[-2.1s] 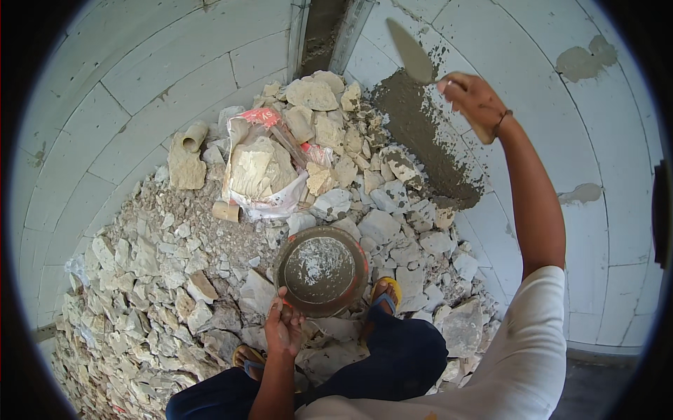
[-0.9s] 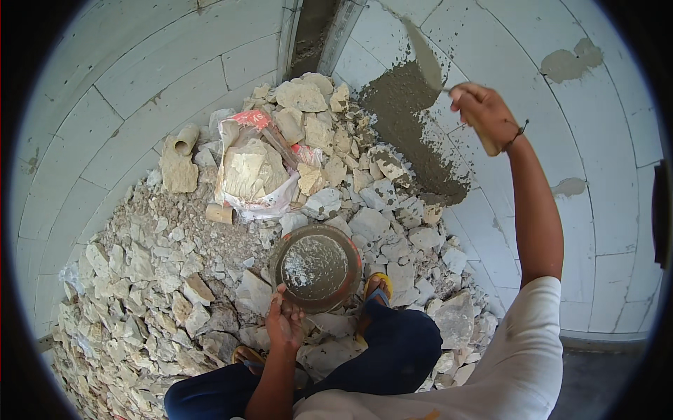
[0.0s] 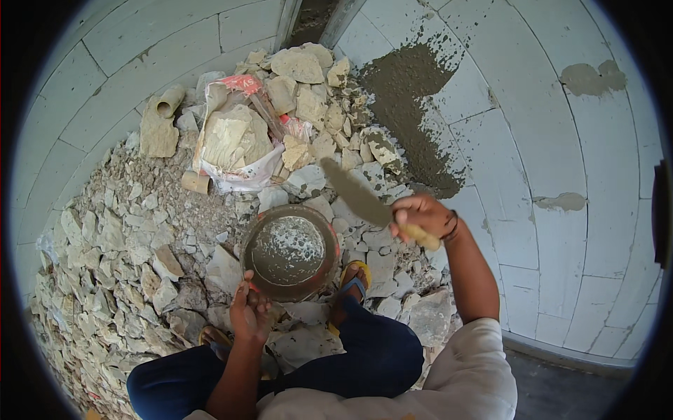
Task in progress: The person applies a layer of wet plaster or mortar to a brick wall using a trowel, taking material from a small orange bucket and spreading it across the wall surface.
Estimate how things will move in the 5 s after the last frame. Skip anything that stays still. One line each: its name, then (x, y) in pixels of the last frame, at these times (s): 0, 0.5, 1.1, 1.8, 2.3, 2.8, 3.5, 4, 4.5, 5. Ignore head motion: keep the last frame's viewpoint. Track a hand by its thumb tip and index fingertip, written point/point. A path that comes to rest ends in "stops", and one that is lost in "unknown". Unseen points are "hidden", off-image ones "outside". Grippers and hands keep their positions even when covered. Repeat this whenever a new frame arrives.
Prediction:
steel trowel with wooden handle: (376, 210) (345, 223) (329, 260) (319, 250) (363, 250) (364, 205) (388, 262) (383, 218) (308, 244) (478, 24)
right hand: (401, 210)/(393, 215) (371, 228)/(374, 219) (366, 260)/(362, 257) (330, 257)/(338, 253) (390, 252)/(384, 255) (397, 220)/(400, 211) (404, 261)/(398, 265) (412, 231)/(415, 224) (335, 252)/(337, 240) (481, 31)/(475, 42)

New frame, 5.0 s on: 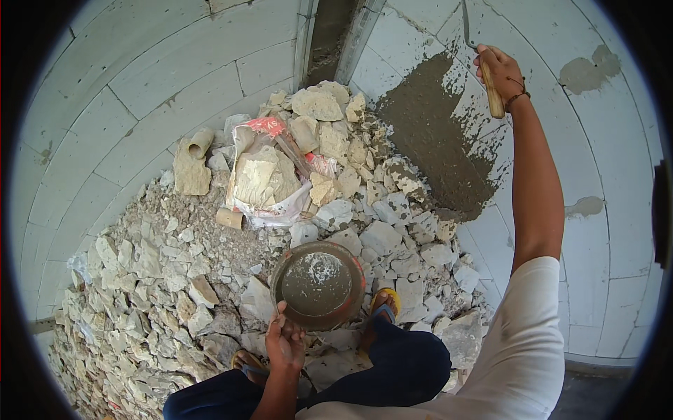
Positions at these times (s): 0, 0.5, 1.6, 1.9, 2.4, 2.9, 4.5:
steel trowel with wooden handle: (471, 44) (341, 278) (349, 262) (328, 282) (352, 289) (343, 292) (355, 305)
left hand: (280, 313)/(285, 301) (282, 315)/(286, 301) (288, 306)/(291, 295) (292, 306)/(294, 296) (287, 305)/(290, 299) (286, 300)/(291, 300) (312, 330)/(314, 319)
right hand: (474, 51)/(472, 63) (354, 286)/(359, 281) (371, 268)/(377, 259) (348, 285)/(354, 279) (372, 293)/(375, 288) (359, 302)/(364, 297) (376, 317)/(379, 308)

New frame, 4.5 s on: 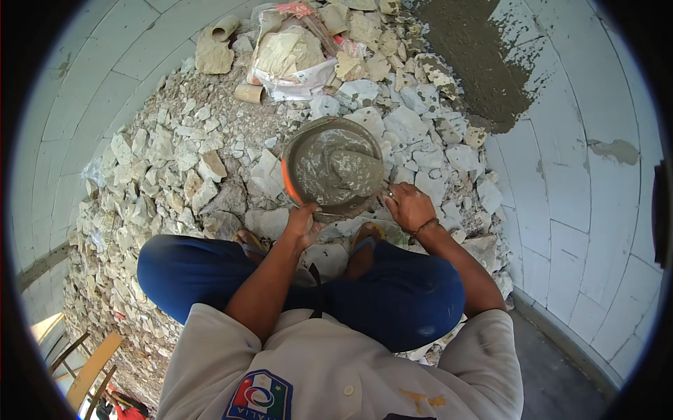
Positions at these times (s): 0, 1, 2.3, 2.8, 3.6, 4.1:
steel trowel with wooden handle: (368, 178) (444, 154) (414, 158) (380, 206) (378, 165) (455, 165)
right hand: (389, 196)/(393, 188) (466, 168)/(473, 161) (436, 173)/(439, 168) (413, 218)/(411, 207) (389, 178)/(394, 175) (480, 170)/(470, 173)

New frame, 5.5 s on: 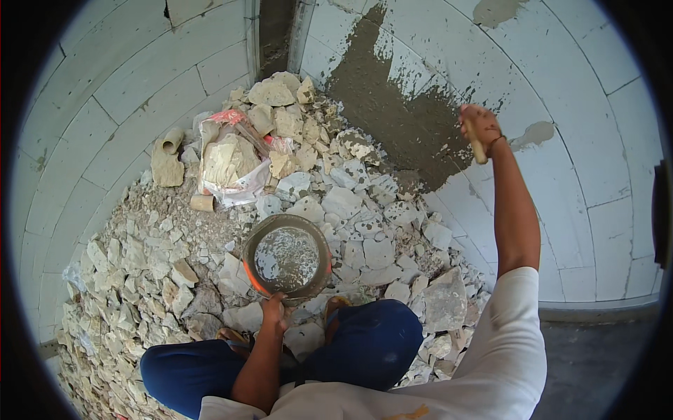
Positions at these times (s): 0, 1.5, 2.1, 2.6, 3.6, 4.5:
steel trowel with wooden handle: (463, 108) (338, 193) (303, 233) (408, 48) (359, 142) (248, 229)
small orange mortar bucket: (287, 258) (290, 257) (290, 258) (285, 260) (284, 260) (209, 238)
left hand: (282, 290)/(282, 282) (287, 289)/(284, 281) (287, 290)/(285, 281) (283, 292)/(282, 282) (283, 291)/(283, 283) (199, 271)/(202, 253)
right hand: (456, 109)/(453, 115) (365, 198)/(367, 189) (336, 236)/(335, 224) (417, 71)/(417, 71) (381, 135)/(379, 143) (264, 243)/(277, 232)

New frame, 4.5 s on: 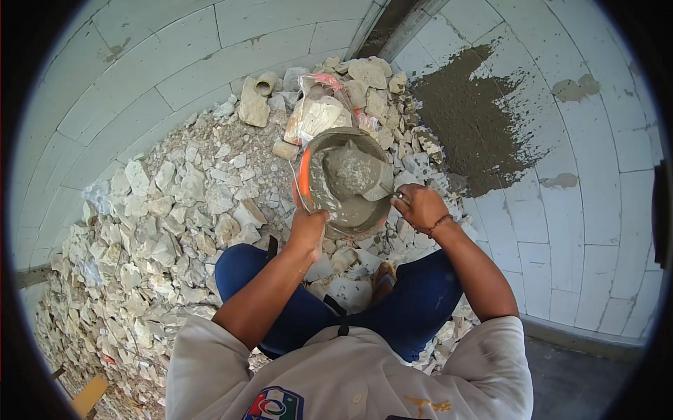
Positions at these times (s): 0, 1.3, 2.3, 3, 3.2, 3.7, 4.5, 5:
steel trowel with wooden handle: (379, 185) (403, 92) (446, 73) (347, 145) (333, 140) (415, 84) (329, 151) (439, 66)
small orange mortar bucket: (345, 183) (323, 163) (308, 168) (315, 150) (307, 153) (291, 180) (298, 162) (300, 169)
left hand: (327, 210)/(327, 195) (314, 196)/(312, 187) (301, 199)/(296, 188) (309, 183)/(299, 174) (306, 183)/(297, 172) (291, 218)/(284, 206) (298, 200)/(288, 188) (292, 204)/(292, 196)
right hand: (395, 199)/(402, 193) (428, 96)/(427, 97) (456, 70)/(453, 73) (365, 154)/(371, 149) (358, 149)/(361, 141) (419, 79)/(416, 84) (356, 158)/(356, 151) (442, 59)/(439, 62)

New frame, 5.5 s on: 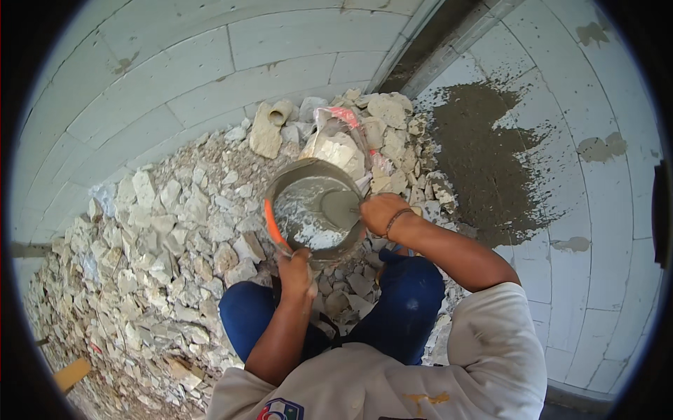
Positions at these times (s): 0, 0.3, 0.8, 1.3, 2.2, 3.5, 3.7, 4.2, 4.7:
steel trowel with wooden handle: (347, 209) (338, 210) (434, 111) (482, 152) (484, 96) (505, 87) (511, 56) (508, 89) (551, 11)
small orange mortar bucket: (314, 211) (305, 212) (313, 223) (445, 154) (405, 180) (418, 126) (398, 130) (465, 74) (446, 39)
left hand: (307, 250)/(297, 230) (299, 249)/(292, 232) (307, 263)/(301, 251) (463, 202)/(429, 177) (421, 230)/(382, 212) (438, 155)/(395, 146) (411, 160)/(365, 155) (469, 95)/(430, 79) (477, 52)/(419, 52)
right hand: (371, 216)/(376, 211) (364, 222)/(367, 212) (436, 108)/(436, 116) (500, 160)/(498, 160) (495, 93)/(491, 104) (527, 91)/(518, 105) (513, 56)/(510, 65) (540, 113)/(538, 121) (588, 40)/(573, 45)

